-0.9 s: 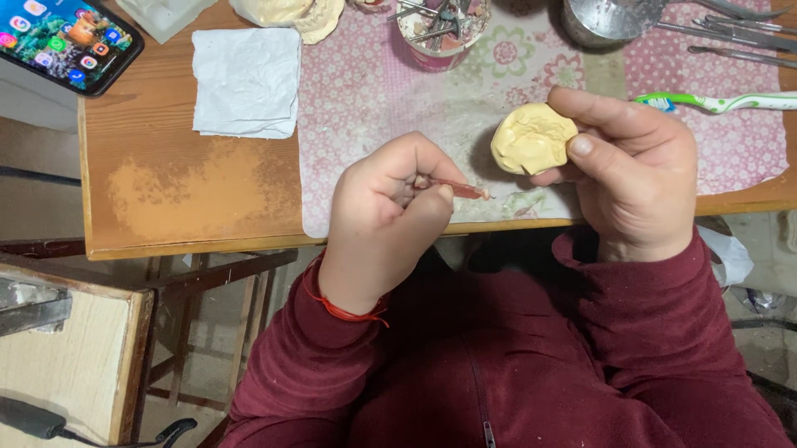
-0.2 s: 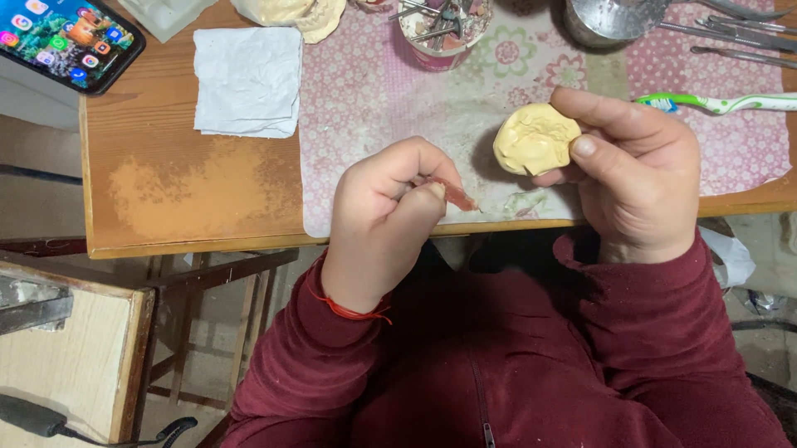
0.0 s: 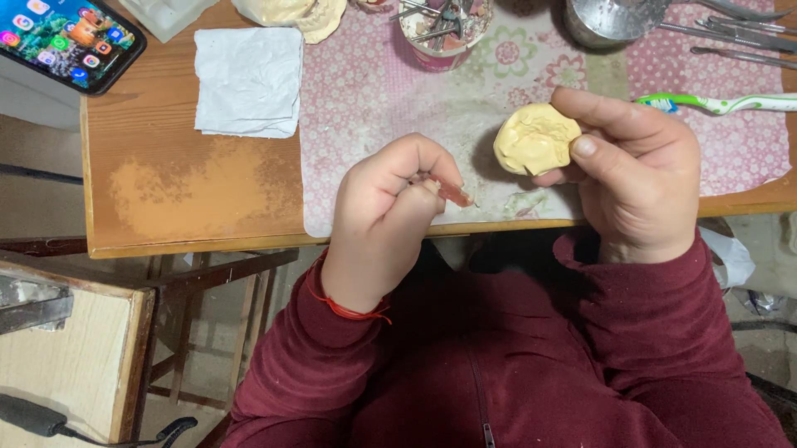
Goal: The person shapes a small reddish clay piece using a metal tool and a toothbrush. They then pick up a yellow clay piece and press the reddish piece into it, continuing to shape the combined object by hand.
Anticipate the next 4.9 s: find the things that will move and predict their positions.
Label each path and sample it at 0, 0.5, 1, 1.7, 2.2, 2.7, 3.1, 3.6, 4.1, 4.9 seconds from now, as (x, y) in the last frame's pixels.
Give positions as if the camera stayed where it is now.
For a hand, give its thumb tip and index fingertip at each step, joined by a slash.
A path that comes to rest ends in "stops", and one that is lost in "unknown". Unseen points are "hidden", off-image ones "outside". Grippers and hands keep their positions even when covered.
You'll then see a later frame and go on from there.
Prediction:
yellow plaster dental mold: (537, 139) (532, 139) (530, 137) (528, 136) (523, 130) (502, 121) stops
small reddish denture piece: (453, 193) (466, 158) (477, 159) (490, 173) (490, 180) (483, 187) (451, 185) (409, 154) (410, 152) (425, 155)
left hand: (429, 196)/(457, 194) (450, 166)/(460, 143) (466, 173)/(460, 149) (483, 188)/(465, 172) (484, 196)/(467, 176) (472, 204)/(459, 171) (439, 197)/(430, 167) (392, 154)/(384, 140) (403, 152)/(398, 135) (428, 157)/(412, 146)
right hand: (572, 144)/(565, 99) (570, 147)/(565, 99) (567, 150)/(568, 104) (565, 149)/(563, 98) (555, 143)/(557, 97) (536, 127)/(535, 98) (539, 125)/(539, 103) (561, 133)/(551, 123) (693, 114)/(671, 102) outside

